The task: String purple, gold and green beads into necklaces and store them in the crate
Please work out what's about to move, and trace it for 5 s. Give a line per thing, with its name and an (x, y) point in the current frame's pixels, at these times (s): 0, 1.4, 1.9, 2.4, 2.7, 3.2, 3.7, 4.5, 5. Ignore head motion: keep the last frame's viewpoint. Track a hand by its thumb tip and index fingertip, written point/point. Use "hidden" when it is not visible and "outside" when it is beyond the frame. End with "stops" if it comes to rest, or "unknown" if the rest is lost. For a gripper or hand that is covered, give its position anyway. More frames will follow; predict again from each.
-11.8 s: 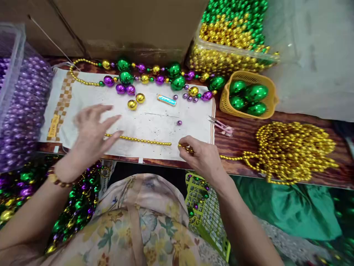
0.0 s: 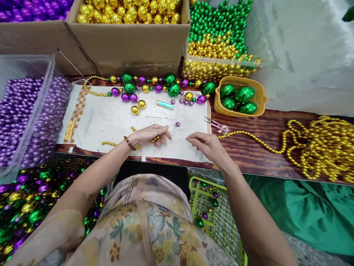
long gold bead strand: (326, 148) (349, 155) stops
short gold bead strand: (136, 146) (76, 103) (72, 110) stops
pink thread snips: (217, 126) (217, 126) (217, 126) (217, 126) (217, 126) (219, 120) (207, 142) (193, 137) (149, 134)
thin white thread: (179, 138) (188, 132) (212, 129) (157, 108) (180, 117) (166, 113) (168, 120) (137, 123) (132, 134)
left hand: (171, 128)/(171, 140) (104, 132)/(107, 132) (70, 117)/(69, 122) (159, 112)/(160, 100) (184, 120)/(181, 125) (165, 112)/(167, 112) (166, 107)/(168, 108) (144, 120)/(146, 117) (131, 127)/(133, 118)

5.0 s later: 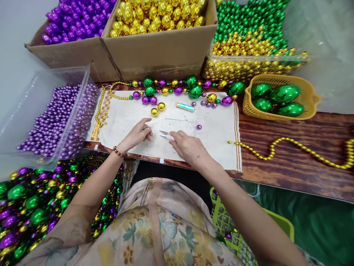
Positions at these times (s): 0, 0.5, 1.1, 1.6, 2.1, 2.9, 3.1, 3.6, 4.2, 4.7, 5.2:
pink thread snips: (169, 136) (156, 136) (157, 135) (177, 129) (220, 122) stops
long beading needle: (177, 120) (177, 120) (177, 120) (177, 120) (177, 120) (177, 120) (177, 120) hidden hidden (189, 120) (200, 115)
thin white thread: (151, 135) (146, 138) (148, 138) hidden hidden hidden hidden hidden (153, 136) (209, 158) (205, 152)
left hand: (150, 128)/(153, 120) (151, 120)/(153, 121) (148, 115)/(154, 121) (151, 119)/(155, 123) (180, 115)/(183, 112) (144, 150)/(141, 149) (140, 150)/(139, 152) (128, 170)/(128, 173) (141, 158)/(140, 163) (189, 121)/(191, 121) (199, 120)/(200, 118)
right hand: (171, 141)/(170, 135) (162, 139)/(160, 135) (161, 139)/(159, 133) (181, 131)/(180, 124) (197, 125)/(198, 109) unknown

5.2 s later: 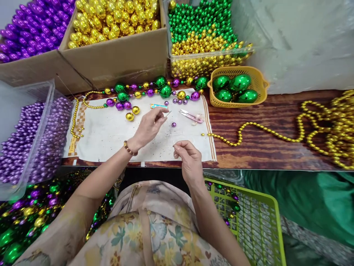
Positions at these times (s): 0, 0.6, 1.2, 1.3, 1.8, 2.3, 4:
long beading needle: (167, 115) (147, 152) (144, 152) (144, 152) (145, 151) (146, 151) (160, 151)
thin white thread: (175, 149) (155, 146) (154, 147) (154, 146) (154, 147) (155, 146) (212, 169)
left hand: (166, 119)/(168, 118) (153, 151)/(158, 146) (151, 151)/(156, 148) (151, 152)/(156, 148) (151, 151)/(157, 148) (152, 152)/(158, 149) (163, 151)/(165, 150)
right hand: (175, 145)/(175, 149) (157, 149)/(157, 153) stops

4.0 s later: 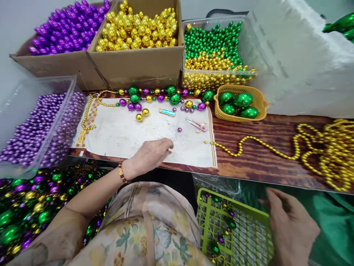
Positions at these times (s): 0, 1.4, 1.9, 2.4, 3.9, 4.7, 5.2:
long beading needle: (169, 150) hidden hidden hidden (197, 138) (188, 134) (186, 136)
handful of small green beads: hidden hidden hidden (244, 20) (187, 114) (192, 111) (192, 111)
small green bead: hidden hidden hidden hidden (183, 107) (182, 115) (181, 117)
left hand: (170, 151)/(172, 151) (213, 40)/(213, 41) (204, 53)/(203, 49) (233, 34)/(236, 34) (187, 102)/(186, 106) (182, 110)/(185, 113) (181, 113)/(184, 115)

